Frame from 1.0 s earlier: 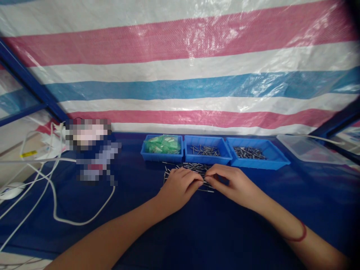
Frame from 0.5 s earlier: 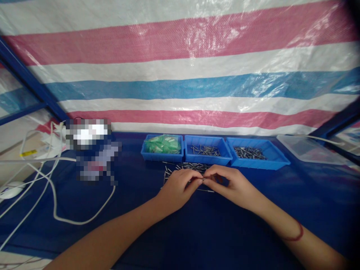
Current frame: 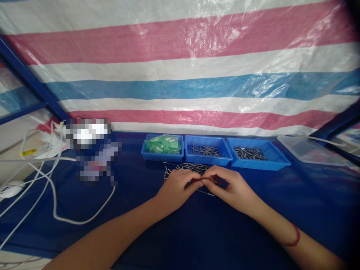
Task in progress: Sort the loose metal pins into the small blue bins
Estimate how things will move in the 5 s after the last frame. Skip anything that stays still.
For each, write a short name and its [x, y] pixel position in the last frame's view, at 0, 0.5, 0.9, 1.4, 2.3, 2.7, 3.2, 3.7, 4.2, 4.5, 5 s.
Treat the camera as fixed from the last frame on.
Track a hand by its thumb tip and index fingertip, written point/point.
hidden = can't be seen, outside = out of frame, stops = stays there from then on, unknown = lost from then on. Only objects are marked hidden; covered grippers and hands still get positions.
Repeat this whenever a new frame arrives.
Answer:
thin metal pin: hidden hidden hidden hidden hidden hidden [201, 176] [207, 174] [204, 175] [212, 160] hidden
left hand: [204, 184]/[204, 185] [199, 176]/[198, 175] [200, 177]/[201, 176] [199, 175]/[199, 174] [198, 187]/[198, 186] [196, 180]/[194, 180] [199, 177]/[200, 180] [203, 182]/[203, 183] [202, 180]/[199, 180] [201, 181]/[197, 174] [197, 186]/[196, 185]
right hand: [205, 182]/[204, 183] [203, 179]/[201, 183] [201, 182]/[200, 187] [202, 181]/[197, 184] [256, 149]/[259, 152] [220, 169]/[218, 169] [205, 180]/[202, 180] [211, 176]/[211, 177] [209, 179]/[206, 177] [220, 165]/[218, 165] [250, 149]/[252, 149]

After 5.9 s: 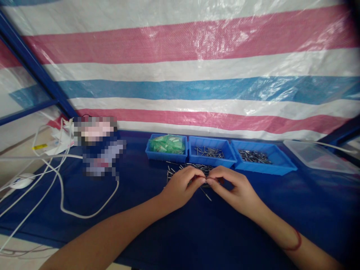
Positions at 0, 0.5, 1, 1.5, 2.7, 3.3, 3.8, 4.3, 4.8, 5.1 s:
thin metal pin: [206, 178] [206, 181] [206, 182] [206, 181] [214, 164] hidden hidden hidden hidden hidden
left hand: [205, 180]/[206, 181] [210, 188]/[208, 189] [209, 188]/[208, 192] [209, 186]/[206, 191] [204, 179]/[204, 176] [203, 182]/[205, 183] [203, 184]/[205, 185] [204, 185]/[205, 187] stops
right hand: [210, 183]/[209, 183] [212, 182]/[211, 185] [211, 182]/[211, 185] [210, 183]/[211, 185] [221, 170]/[219, 170] [258, 151]/[259, 150] unknown

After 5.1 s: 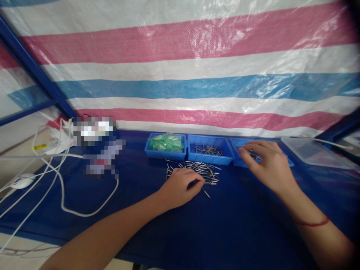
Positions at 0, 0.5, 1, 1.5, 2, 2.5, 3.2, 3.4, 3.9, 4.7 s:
left hand: [202, 184]/[204, 186] [201, 189]/[200, 184] [206, 191]/[203, 189] [201, 175]/[201, 174] [200, 172]/[200, 172] [200, 172]/[201, 171] [202, 191]/[203, 180] [201, 188]/[202, 184] [194, 178]/[198, 178] [203, 176]/[209, 175]
right hand: [241, 151]/[241, 153] [213, 178]/[211, 180] [211, 180]/[210, 183] [205, 178]/[203, 181] [204, 177]/[200, 180] [206, 176]/[205, 175] [262, 145]/[262, 142] [249, 147]/[251, 143] [211, 176]/[208, 176] [200, 187]/[198, 182]

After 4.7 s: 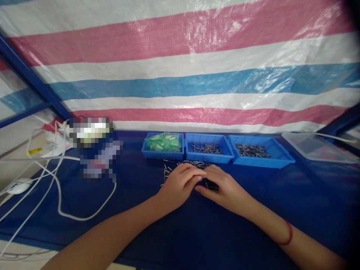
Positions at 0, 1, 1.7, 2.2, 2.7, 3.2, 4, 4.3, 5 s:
thin metal pin: hidden [201, 176] [240, 146] hidden hidden hidden hidden hidden hidden
thin metal pin: hidden hidden hidden hidden [203, 177] [203, 177] [202, 174] [241, 147] hidden
left hand: [200, 177]/[207, 175] [200, 175]/[201, 177] [205, 192]/[208, 178] [205, 195]/[205, 194] [201, 179]/[203, 182] [204, 183]/[203, 181] [200, 178]/[199, 174] [209, 203]/[211, 190] [210, 202]/[204, 197]
right hand: [198, 188]/[196, 183] [200, 183]/[196, 184] [243, 148]/[243, 148] [254, 145]/[251, 145] [206, 181]/[201, 180] [207, 177]/[207, 180] [209, 176]/[206, 177] [246, 150]/[247, 150] [257, 145]/[256, 147]

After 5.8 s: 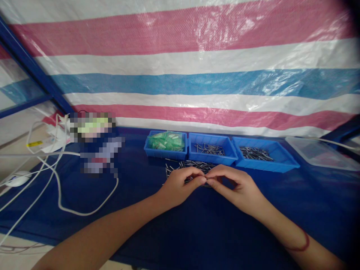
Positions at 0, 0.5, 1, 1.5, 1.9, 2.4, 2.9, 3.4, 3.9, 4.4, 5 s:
thin metal pin: [206, 178] [206, 180] [206, 177] [205, 175] [205, 176] [204, 177] [205, 174] [253, 147] hidden hidden hidden
left hand: [206, 180]/[207, 181] [209, 186]/[208, 191] [208, 184]/[208, 189] [203, 176]/[205, 176] [203, 175]/[206, 176] [203, 177]/[206, 175] [202, 175]/[204, 174] [204, 192]/[204, 183] [196, 184]/[195, 176] [197, 179]/[193, 178] [204, 176]/[198, 177]
right hand: [211, 183]/[206, 180] [211, 182]/[206, 181] [212, 181]/[209, 181] [208, 180]/[204, 183] [206, 182]/[203, 186] [205, 183]/[203, 185] [207, 180]/[206, 179] [254, 150]/[254, 149] [261, 147]/[258, 148] [216, 175]/[212, 172] [208, 182]/[204, 182]

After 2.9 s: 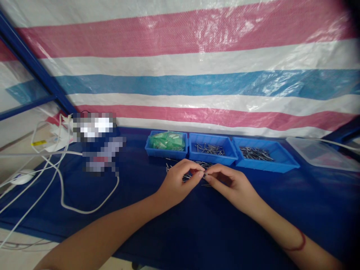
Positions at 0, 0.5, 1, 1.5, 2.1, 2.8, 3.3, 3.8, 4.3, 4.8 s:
thin metal pin: [205, 173] [252, 147] hidden hidden hidden hidden hidden hidden hidden hidden
thin metal pin: hidden hidden hidden hidden [204, 176] [205, 174] [208, 170] hidden hidden hidden
left hand: [202, 174]/[204, 173] [204, 191]/[204, 182] [196, 184]/[195, 175] [197, 178]/[194, 178] [204, 175]/[198, 176] [203, 171]/[203, 172] [203, 174]/[202, 172] [186, 193]/[188, 177] [194, 178]/[192, 178] [207, 183]/[203, 181]
right hand: [207, 179]/[205, 178] [254, 149]/[254, 149] [260, 147]/[258, 148] [216, 174]/[211, 171] [208, 181]/[204, 181] [206, 180]/[201, 183] [215, 176]/[213, 178] [271, 148]/[270, 151] [224, 163]/[222, 162] [208, 180]/[204, 179]

